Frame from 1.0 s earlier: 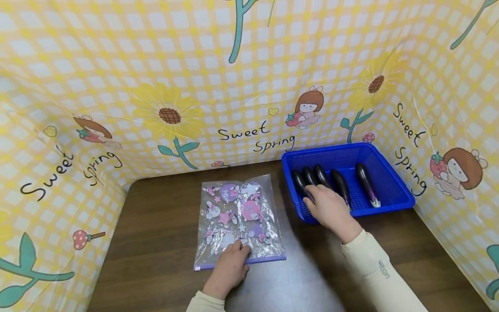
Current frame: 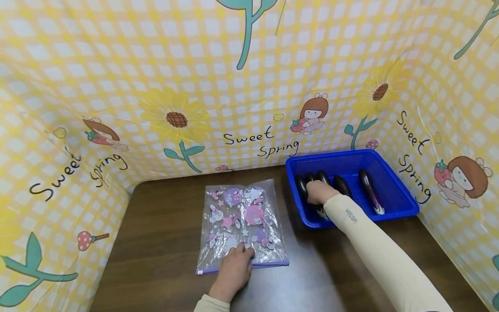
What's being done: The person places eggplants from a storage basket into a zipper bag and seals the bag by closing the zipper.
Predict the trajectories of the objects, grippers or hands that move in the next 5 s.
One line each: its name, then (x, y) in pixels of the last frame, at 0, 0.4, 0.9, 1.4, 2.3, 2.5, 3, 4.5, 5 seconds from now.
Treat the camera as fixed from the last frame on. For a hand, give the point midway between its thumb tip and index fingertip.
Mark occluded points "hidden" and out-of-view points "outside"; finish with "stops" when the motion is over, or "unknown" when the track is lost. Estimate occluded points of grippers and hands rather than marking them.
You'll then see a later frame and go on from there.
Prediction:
dark purple eggplant: (304, 190) (303, 191) (303, 192) (303, 190) (303, 192) (302, 196) (300, 213) (281, 270) (276, 266)
left hand: (243, 258) (243, 259) (241, 257) (241, 258) (240, 258) (240, 259) (240, 255) (247, 243) (243, 252)
right hand: (302, 198) (300, 203) (299, 204) (300, 199) (298, 201) (298, 209) (299, 225) (282, 279) (274, 278)

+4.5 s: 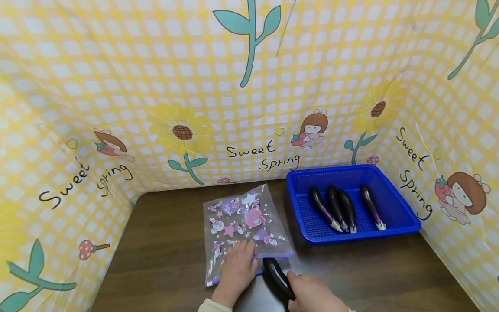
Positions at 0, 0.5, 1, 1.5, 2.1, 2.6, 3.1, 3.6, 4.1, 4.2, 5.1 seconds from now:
clear zipper bag with cartoon print: (245, 234) (240, 236) (240, 234) (240, 235) (241, 232) (241, 233) (240, 234) (240, 234) (240, 234) (238, 234) (241, 225)
dark purple eggplant: (281, 283) (276, 279) (275, 273) (274, 262) (272, 263) (272, 263) (270, 241) (265, 233) stops
right hand: (281, 292) (274, 292) (272, 282) (268, 271) (269, 278) (271, 280) (267, 267) (267, 267) (268, 259) (266, 258) (260, 256)

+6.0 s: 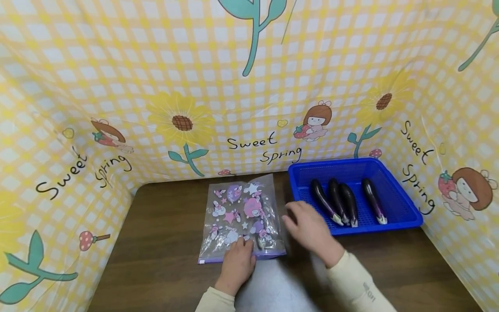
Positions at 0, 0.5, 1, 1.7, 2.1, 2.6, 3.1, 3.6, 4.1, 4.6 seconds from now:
dark purple eggplant: (323, 201) (320, 198) (325, 203) (324, 199) (323, 197) (323, 195) (320, 198) (306, 204) (294, 221) (283, 252)
right hand: (276, 212) (311, 205) (316, 215) (316, 198) (315, 197) (315, 193) (312, 200) (301, 209) (292, 230) (283, 264)

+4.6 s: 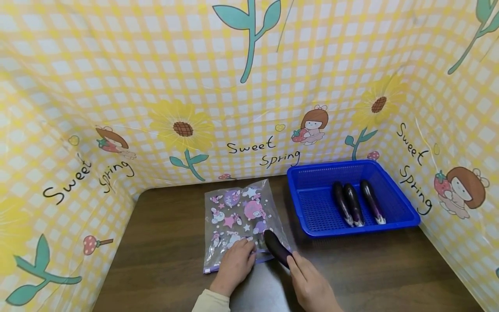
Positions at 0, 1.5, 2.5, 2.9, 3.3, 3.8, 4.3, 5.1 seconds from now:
dark purple eggplant: (281, 252) (267, 259) (261, 251) (260, 250) (256, 239) (253, 232) (249, 229) (249, 229)
right hand: (282, 264) (266, 269) (265, 274) (264, 278) (256, 269) (253, 263) (267, 253) (333, 212)

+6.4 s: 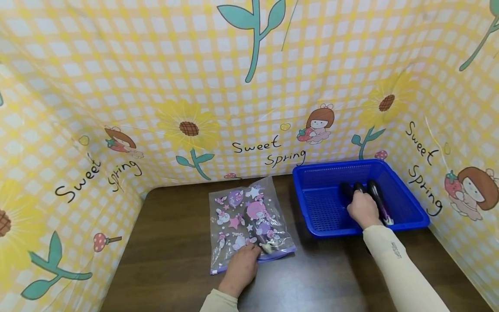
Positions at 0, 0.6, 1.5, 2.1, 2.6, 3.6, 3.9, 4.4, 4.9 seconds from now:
dark purple eggplant: (352, 198) (349, 195) (332, 203) (316, 227) (293, 259) (270, 265) (267, 259) (265, 257) (264, 262)
left hand: (248, 255) (249, 255) (249, 248) (249, 243) (251, 243) (251, 244) (252, 245) (252, 246) (246, 251)
right hand: (344, 199) (341, 193) (328, 206) (316, 233) (299, 266) (262, 262) (260, 256) (261, 260) (260, 272)

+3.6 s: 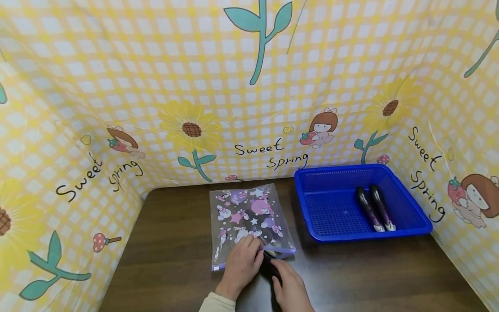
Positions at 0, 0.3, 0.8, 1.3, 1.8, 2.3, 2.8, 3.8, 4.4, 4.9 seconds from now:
dark purple eggplant: (272, 269) (268, 262) (266, 260) (265, 265) (265, 268) (260, 253) (257, 245) (254, 236) stops
left hand: (253, 247) (253, 248) (253, 249) (247, 254) (245, 257) (247, 258) (246, 256) (247, 259) (246, 260) (239, 263)
right hand: (264, 265) (261, 259) (262, 263) (261, 275) (256, 297) (254, 271) (253, 271) (259, 278) (314, 203) (354, 205)

